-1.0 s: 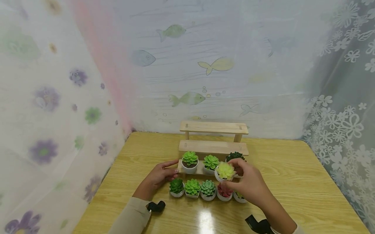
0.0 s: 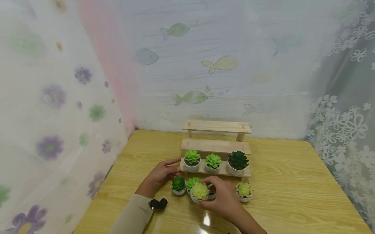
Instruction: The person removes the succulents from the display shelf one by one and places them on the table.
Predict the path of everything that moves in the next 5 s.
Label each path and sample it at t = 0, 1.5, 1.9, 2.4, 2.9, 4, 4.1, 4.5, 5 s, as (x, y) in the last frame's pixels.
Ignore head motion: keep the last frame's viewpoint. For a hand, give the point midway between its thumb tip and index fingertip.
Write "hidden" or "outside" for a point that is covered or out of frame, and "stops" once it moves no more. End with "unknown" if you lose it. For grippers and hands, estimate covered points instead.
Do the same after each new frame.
yellow succulent in white pot: (200, 193) (184, 205) (183, 205) stops
right hand: (198, 193) (182, 206) (182, 207) (183, 207) (184, 206) (186, 208) (188, 208) (194, 202) (209, 187)

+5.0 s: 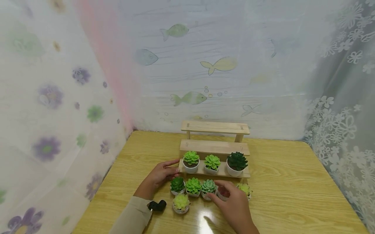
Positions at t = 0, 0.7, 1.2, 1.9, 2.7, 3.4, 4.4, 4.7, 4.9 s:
large dark green succulent in white pot: (237, 164) (237, 164) (237, 164) (236, 163) (237, 164) (238, 170) (223, 189) (219, 195) (214, 199)
right hand: (208, 188) (237, 173) (238, 164) (234, 162) (234, 164) (234, 170) (218, 189) (214, 195) (211, 198)

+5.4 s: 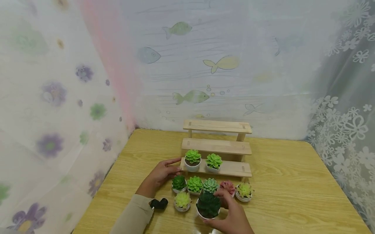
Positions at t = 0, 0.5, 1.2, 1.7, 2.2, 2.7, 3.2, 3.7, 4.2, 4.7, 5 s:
right hand: (206, 206) (203, 209) (200, 207) (200, 205) (200, 206) (204, 204) (216, 189) (220, 174) (219, 167) (215, 163) (214, 163)

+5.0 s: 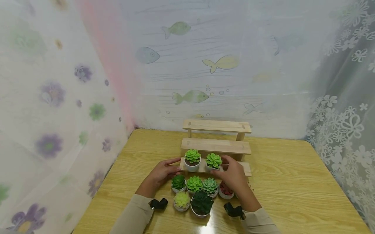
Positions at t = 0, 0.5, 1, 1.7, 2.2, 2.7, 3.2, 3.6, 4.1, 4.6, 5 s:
bright green succulent in square pot: (214, 162) (215, 162) (218, 164) (222, 175) (222, 186) (225, 196) (224, 203) (223, 205) stops
right hand: (214, 163) (215, 164) (217, 167) (220, 178) (221, 189) (224, 199) (224, 206) stops

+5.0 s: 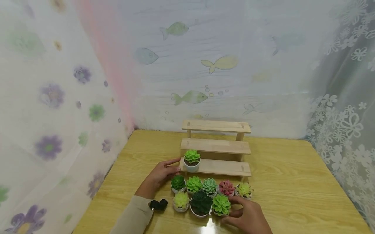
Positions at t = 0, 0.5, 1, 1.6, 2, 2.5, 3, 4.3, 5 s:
bright green succulent in round pot: (192, 161) (192, 161) (192, 161) (192, 161) (192, 161) (192, 159) (192, 160) (221, 167) (242, 189)
right hand: (222, 209) (222, 210) (223, 208) (212, 176) (200, 164) (191, 162) (190, 162) (220, 169) (241, 189)

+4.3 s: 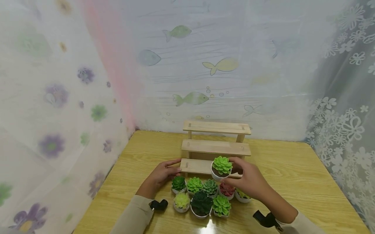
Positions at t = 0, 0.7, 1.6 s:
bright green succulent in round pot: (221, 168) (243, 190) (243, 208)
right hand: (221, 169) (242, 189) (244, 209)

